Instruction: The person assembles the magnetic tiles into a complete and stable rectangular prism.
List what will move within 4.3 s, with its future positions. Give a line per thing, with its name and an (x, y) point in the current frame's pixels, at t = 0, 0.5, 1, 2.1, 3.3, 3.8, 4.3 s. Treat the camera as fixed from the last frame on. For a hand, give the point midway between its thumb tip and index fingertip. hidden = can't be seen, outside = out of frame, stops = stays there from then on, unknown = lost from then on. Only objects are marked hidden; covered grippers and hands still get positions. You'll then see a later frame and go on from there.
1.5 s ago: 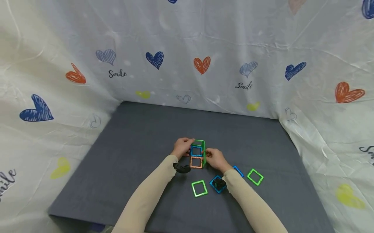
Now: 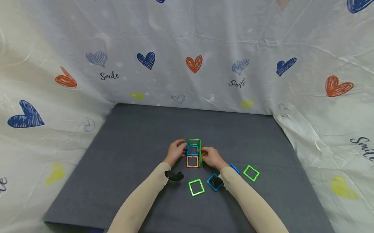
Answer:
green square magnetic tile: (196, 187) (196, 187) (196, 187) (198, 187) (189, 171) (183, 167) (183, 159)
left hand: (184, 142) (184, 156) (198, 179) (199, 191) (190, 177) (185, 163) (182, 154)

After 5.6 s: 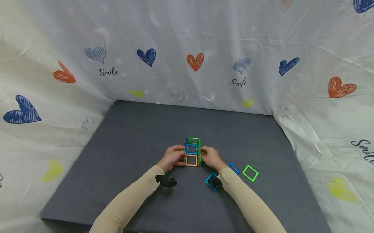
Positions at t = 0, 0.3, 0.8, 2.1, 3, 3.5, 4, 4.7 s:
left hand: (184, 151) (185, 151) (184, 151) (185, 144) stops

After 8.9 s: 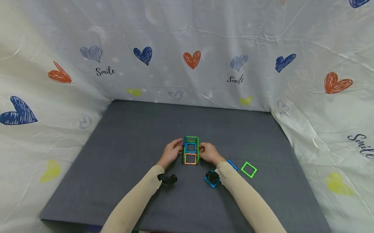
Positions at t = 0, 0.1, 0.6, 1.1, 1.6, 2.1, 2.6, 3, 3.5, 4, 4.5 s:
blue square magnetic tile: (185, 144) (185, 144) (185, 144) (185, 144) (184, 145) (184, 153) (188, 160) stops
green square magnetic tile: (183, 157) (183, 157) (183, 157) (183, 157) (184, 158) (193, 161) (200, 160) stops
left hand: (181, 143) (181, 144) (181, 148) (181, 135) (184, 136) (180, 145) (182, 153) stops
right hand: (197, 153) (197, 153) (198, 152) (203, 158) (203, 158) (210, 151) (208, 144) (207, 146) (208, 147) (222, 148) (227, 168)

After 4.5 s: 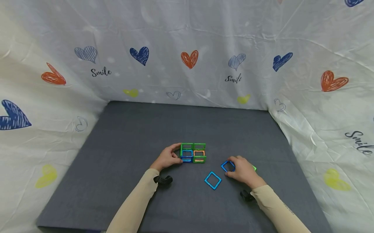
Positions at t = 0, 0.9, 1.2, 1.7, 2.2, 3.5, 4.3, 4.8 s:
blue square magnetic tile: (228, 167) (225, 159) (216, 145) (199, 141) (188, 146) (187, 150) stops
right hand: (226, 167) (223, 159) (214, 147) (196, 143) (185, 149) (184, 153) (185, 150) (186, 148)

